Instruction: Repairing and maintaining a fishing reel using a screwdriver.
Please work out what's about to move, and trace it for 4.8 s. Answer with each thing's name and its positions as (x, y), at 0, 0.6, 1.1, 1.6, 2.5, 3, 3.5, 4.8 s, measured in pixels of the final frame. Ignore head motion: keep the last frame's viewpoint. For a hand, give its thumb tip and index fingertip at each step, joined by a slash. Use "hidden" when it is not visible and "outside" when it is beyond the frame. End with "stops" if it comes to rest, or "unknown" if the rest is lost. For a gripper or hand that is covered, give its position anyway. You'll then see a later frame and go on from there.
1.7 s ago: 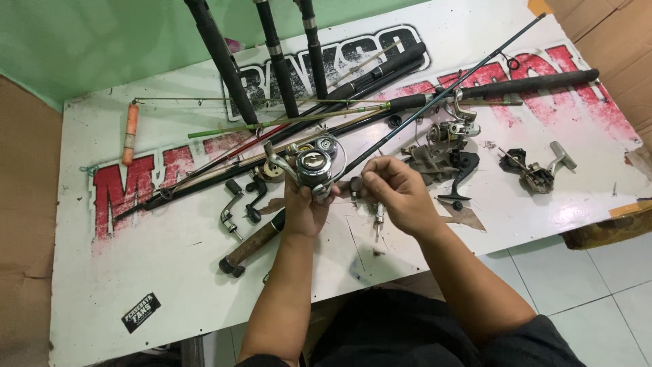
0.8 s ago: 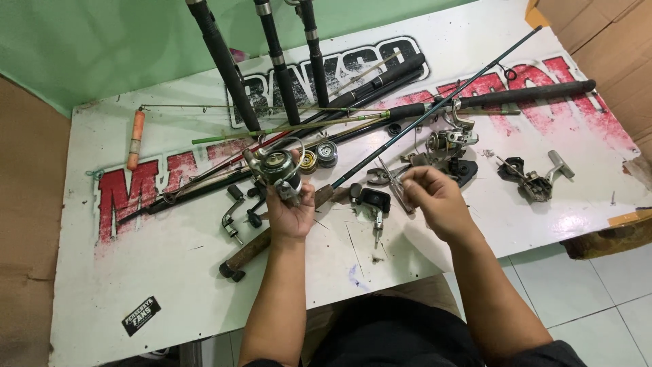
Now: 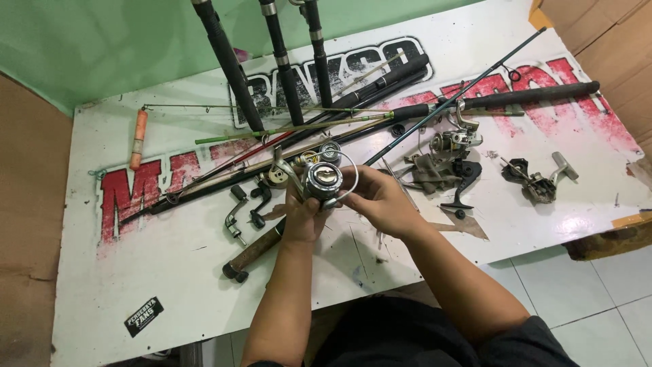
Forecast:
silver and black spinning reel: (321, 180) (332, 184) (328, 178) (318, 174) (341, 184) (338, 179) (329, 174) (332, 186)
left hand: (315, 200)/(308, 165) (326, 205)/(313, 164) (334, 198)/(320, 160) (315, 196)/(314, 163) (339, 205)/(328, 164) (335, 200)/(324, 161) (329, 187)/(325, 161) (328, 195)/(339, 174)
right hand: (343, 196)/(336, 175) (355, 191)/(346, 183) (355, 192)/(346, 175) (359, 183)/(351, 163) (355, 198)/(350, 182) (365, 183)/(358, 180) (357, 199)/(352, 189) (348, 186)/(349, 190)

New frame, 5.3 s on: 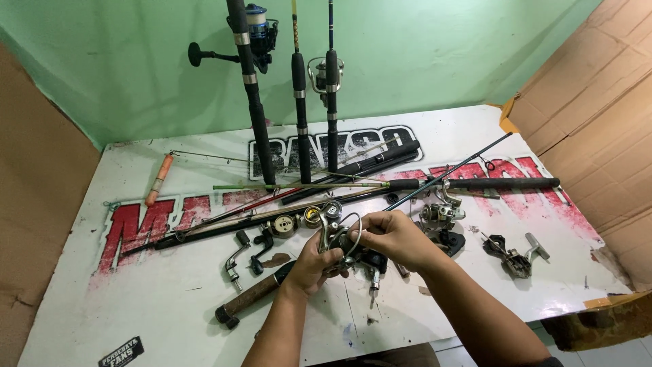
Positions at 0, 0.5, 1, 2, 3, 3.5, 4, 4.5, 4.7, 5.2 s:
silver and black spinning reel: (339, 242) (341, 243) (340, 247) (326, 236) (315, 225) (318, 229) (333, 243) (320, 233) (327, 235) (344, 246)
left hand: (340, 250)/(345, 234) (341, 250)/(347, 234) (339, 259)/(348, 240) (319, 244)/(322, 226) (316, 242)/(313, 212) (318, 247)/(306, 218) (327, 261)/(319, 228) (310, 245)/(319, 221) (322, 247)/(322, 224) (346, 266)/(336, 233)
right hand: (355, 235)/(353, 239) (356, 238)/(352, 238) (350, 240)/(348, 241) (364, 251)/(362, 241) (372, 268)/(369, 262) (384, 242)/(383, 225) (361, 243)/(352, 237) (355, 252)/(353, 224) (367, 244)/(363, 217) (364, 253)/(349, 233)

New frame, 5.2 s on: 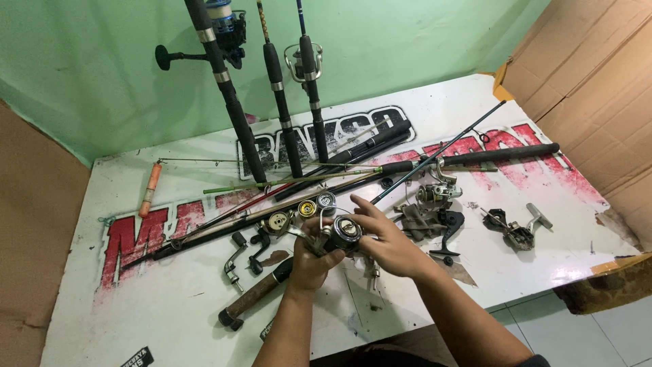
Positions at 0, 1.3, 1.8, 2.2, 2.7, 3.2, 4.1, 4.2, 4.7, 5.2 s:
silver and black spinning reel: (339, 232) (348, 242) (348, 243) (351, 246) (347, 251) (347, 250) (344, 236) stops
left hand: (342, 253)/(331, 221) (347, 260)/(346, 227) (347, 262)/(344, 230) (345, 263)/(347, 233) (336, 266)/(343, 236) (334, 252)/(342, 234) (335, 237)/(335, 224) (338, 237)/(336, 224) (336, 235)/(335, 224) (332, 230)/(338, 219)
right hand: (360, 238)/(344, 219) (367, 249)/(362, 241) (369, 251)/(366, 240) (368, 256)/(367, 245) (367, 264)/(365, 256) (366, 263)/(367, 261) (361, 258)/(363, 251) (362, 256)/(364, 248) (362, 252)/(369, 246) (355, 262)/(355, 256)

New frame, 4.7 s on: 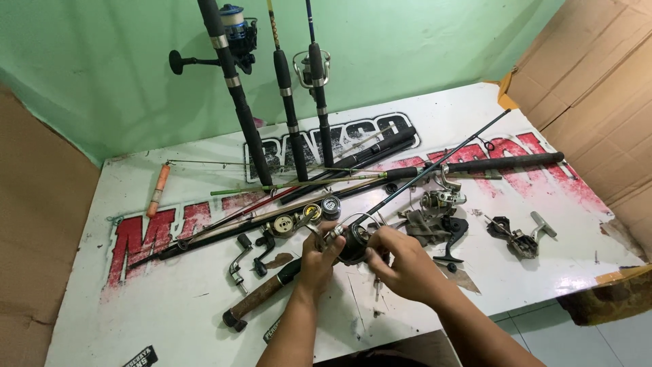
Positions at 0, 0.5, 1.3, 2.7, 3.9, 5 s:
silver and black spinning reel: (348, 242) (349, 240) (346, 249) (346, 245) (347, 245) (331, 239)
left hand: (341, 240)/(340, 228) (338, 234)/(344, 224) (341, 241)/(343, 233) (339, 239)/(334, 233) (351, 257)/(340, 235) (314, 245)/(329, 228)
right hand: (368, 257)/(375, 251) (360, 266)/(360, 260) (357, 243)/(351, 237) (365, 261)/(368, 261) (352, 250)/(354, 237) (364, 250)/(365, 213)

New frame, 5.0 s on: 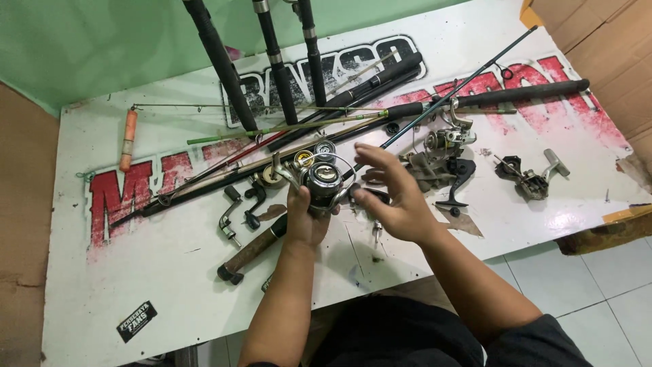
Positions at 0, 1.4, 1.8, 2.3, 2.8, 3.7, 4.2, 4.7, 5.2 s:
silver and black spinning reel: (321, 180) (349, 169) (354, 164) (325, 153) (337, 160) (328, 167) (303, 175) stops
left hand: (302, 189)/(318, 168) (318, 181)/(326, 168) (339, 194)/(331, 172) (323, 183)/(312, 170) (323, 193)/(323, 165) (319, 192)/(316, 164) (297, 203)/(295, 174) (298, 205)/(292, 170) (305, 205)/(291, 171)
right hand: (358, 195)/(359, 151) (357, 190)/(374, 143) (368, 183)/(384, 148) (333, 245)/(333, 242) (351, 187)/(354, 146) (346, 195)/(353, 161) (326, 202)/(329, 172) stops

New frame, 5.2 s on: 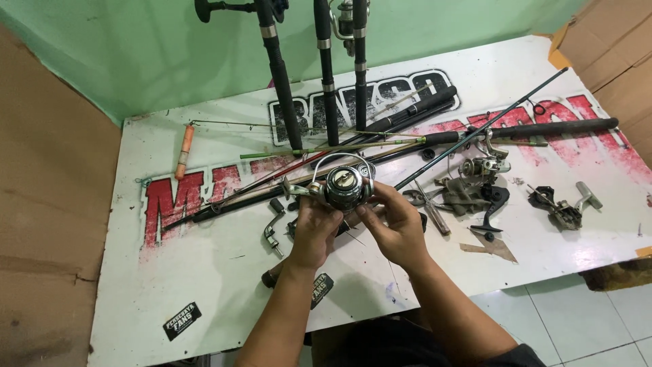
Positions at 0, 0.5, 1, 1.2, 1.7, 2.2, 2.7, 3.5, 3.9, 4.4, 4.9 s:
silver and black spinning reel: (342, 187) (360, 187) (373, 200) (370, 200) (361, 195) (358, 191) (349, 196) (350, 175) stops
screwdriver with brown handle: (432, 209) (432, 209) (432, 209) (432, 209) (432, 209) (438, 194) (453, 193) (417, 179) (417, 177) (413, 189) (418, 187)
left hand: (340, 213)/(327, 182) (358, 216)/(345, 181) (358, 223)/(369, 190) (355, 212)/(366, 195) (348, 216)/(359, 198) (347, 210)/(358, 189) (331, 204)/(356, 190) (329, 176)/(355, 163) (330, 178)/(353, 164) (339, 179)/(339, 170) (337, 179)/(347, 172)
right hand: (360, 212)/(364, 183) (382, 211)/(381, 184) (398, 215)/(392, 192) (395, 216)/(389, 195) (423, 227)/(409, 217) (435, 208)/(434, 196) (453, 201)/(446, 189) (414, 199)/(406, 184) (414, 196)/(405, 183) (412, 207)/(403, 194) (413, 208)/(403, 188)

